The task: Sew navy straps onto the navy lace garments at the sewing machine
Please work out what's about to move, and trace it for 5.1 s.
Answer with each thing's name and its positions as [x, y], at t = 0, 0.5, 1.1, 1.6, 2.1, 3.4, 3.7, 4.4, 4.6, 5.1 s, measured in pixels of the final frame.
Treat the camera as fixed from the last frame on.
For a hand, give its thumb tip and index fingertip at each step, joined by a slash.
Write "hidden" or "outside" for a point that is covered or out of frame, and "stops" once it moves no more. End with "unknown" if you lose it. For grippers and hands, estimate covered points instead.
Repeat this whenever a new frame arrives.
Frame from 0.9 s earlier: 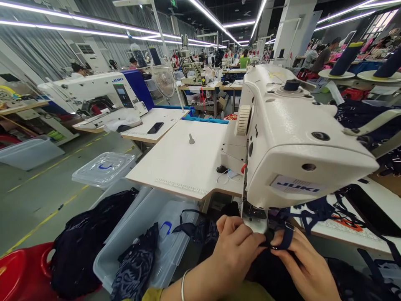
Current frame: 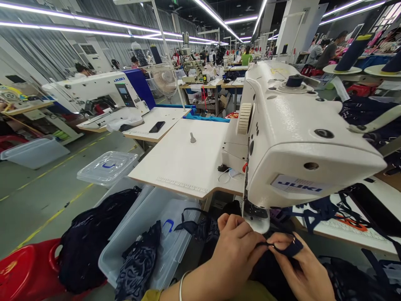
navy lace garment: [268, 269] [265, 254] [268, 241] [270, 238] [272, 233] [242, 234] [220, 234] [261, 253] [264, 255] [268, 251]
navy strap: [293, 247] [272, 216] hidden hidden hidden hidden hidden hidden hidden hidden
left hand: [266, 242]/[265, 244] [258, 245]/[265, 234] [262, 233]/[262, 217] [262, 233]/[263, 215] [262, 228]/[262, 214] unknown
right hand: [276, 248]/[273, 246] [264, 221]/[267, 223] [267, 201]/[259, 198] [264, 197]/[260, 196] [264, 199]/[256, 193] [267, 234]/[262, 243] unknown

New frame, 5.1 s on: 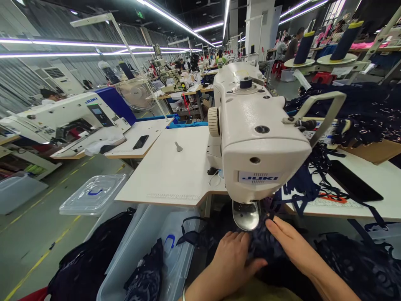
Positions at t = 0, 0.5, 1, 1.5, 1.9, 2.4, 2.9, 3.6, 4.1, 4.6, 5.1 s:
navy lace garment: [263, 244] [265, 244] [265, 246] [250, 247] [261, 242] [261, 235] [261, 234] [262, 237] [263, 238] [257, 235] [259, 235]
left hand: [258, 257]/[251, 250] [260, 256]/[255, 253] [267, 264]/[257, 260] [241, 228]/[236, 229] [247, 231]/[256, 222] [244, 222]/[248, 211] [245, 221]/[248, 209] [243, 221]/[246, 207] [247, 221]/[248, 208] [246, 232]/[249, 213] [248, 233]/[250, 211]
right hand: [264, 219]/[258, 226] [266, 221]/[267, 234] [263, 224]/[265, 234] [253, 226]/[248, 225] [253, 206]/[254, 207] [254, 198]/[254, 204] [256, 197]/[251, 192] [256, 199]/[250, 197] [255, 198]/[248, 194] [256, 203]/[255, 200] [256, 200]/[256, 196]

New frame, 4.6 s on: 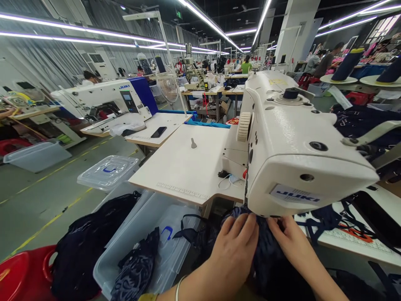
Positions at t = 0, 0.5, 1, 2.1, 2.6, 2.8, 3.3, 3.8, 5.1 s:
navy lace garment: [266, 251] [268, 251] [267, 250] [266, 247] [262, 230] [264, 231] [268, 243] [263, 259] [252, 257]
left hand: [256, 244]/[261, 226] [258, 247]/[262, 224] [260, 249]/[263, 224] [261, 247]/[261, 223] [250, 230]/[262, 219] [250, 229]/[266, 219] unknown
right hand: [269, 217]/[267, 214] [269, 214]/[268, 210] [269, 215]/[268, 216] [267, 213]/[263, 212] [273, 210]/[264, 209] [269, 217]/[260, 219] [285, 231]/[276, 241] [294, 220]/[287, 226] [313, 196]/[314, 206]

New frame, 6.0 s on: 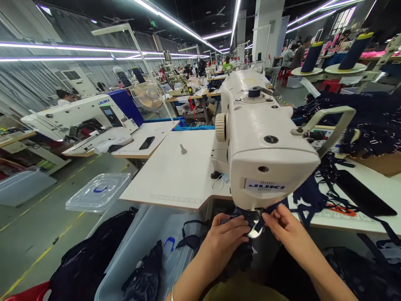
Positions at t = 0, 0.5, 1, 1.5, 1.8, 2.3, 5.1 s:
navy lace garment: [241, 255] [244, 259] [246, 257] [247, 256] [251, 257] [261, 250] [257, 234]
navy strap: [268, 212] [260, 214] [257, 215] [257, 216] [256, 215] hidden hidden
left hand: [248, 238]/[252, 230] [253, 241]/[257, 230] [253, 240]/[258, 229] [252, 240]/[259, 228] [257, 239]/[257, 226] [264, 236]/[255, 217] [260, 235]/[254, 216]
right hand: [263, 214]/[266, 218] [258, 212]/[265, 218] [258, 211]/[263, 216] [258, 212]/[264, 219] [260, 206]/[260, 206] [253, 198]/[249, 199] [247, 188]/[247, 182]

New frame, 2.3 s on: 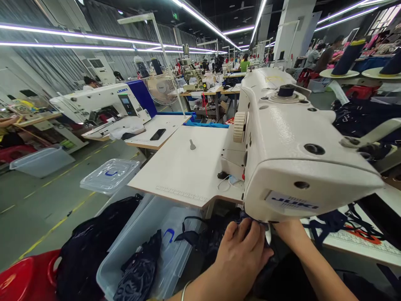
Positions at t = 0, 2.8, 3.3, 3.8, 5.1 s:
navy lace garment: [266, 263] [265, 247] [271, 264] [262, 278] [268, 255]
left hand: [272, 249]/[264, 227] [269, 249]/[263, 225] [265, 245]/[266, 227] [273, 293]/[253, 299] [264, 245]/[264, 226]
right hand: [262, 205]/[257, 206] [258, 195]/[257, 188] [270, 245]/[268, 251] [274, 271]/[271, 280] [269, 219]/[269, 216]

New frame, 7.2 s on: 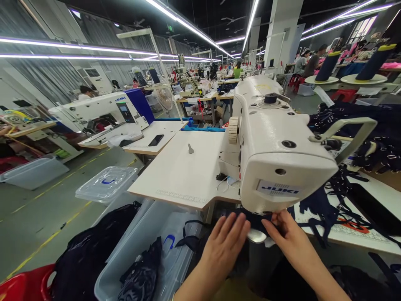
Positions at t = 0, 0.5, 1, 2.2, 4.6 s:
navy lace garment: [251, 238] [260, 239] [255, 238] [253, 231] [334, 274]
left hand: [233, 236]/[245, 222] [249, 244]/[257, 236] [247, 240]/[258, 227] [246, 238]/[257, 226] [161, 197]/[155, 203]
right hand: [264, 219]/[267, 218] [271, 224]/[268, 216] [266, 217]/[259, 218] [265, 218]/[262, 222] [400, 252]/[394, 242]

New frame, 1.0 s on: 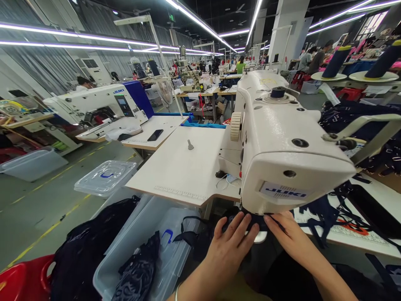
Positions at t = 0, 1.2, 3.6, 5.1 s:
navy lace garment: [254, 238] [252, 231] [337, 281] [263, 280]
navy strap: hidden hidden [182, 199] [262, 244]
left hand: [245, 240]/[257, 228] [244, 238]/[256, 226] [158, 194]/[152, 200] [259, 254]/[259, 250]
right hand: [265, 218]/[259, 218] [265, 218]/[261, 222] outside/[398, 248] [270, 245]/[262, 241]

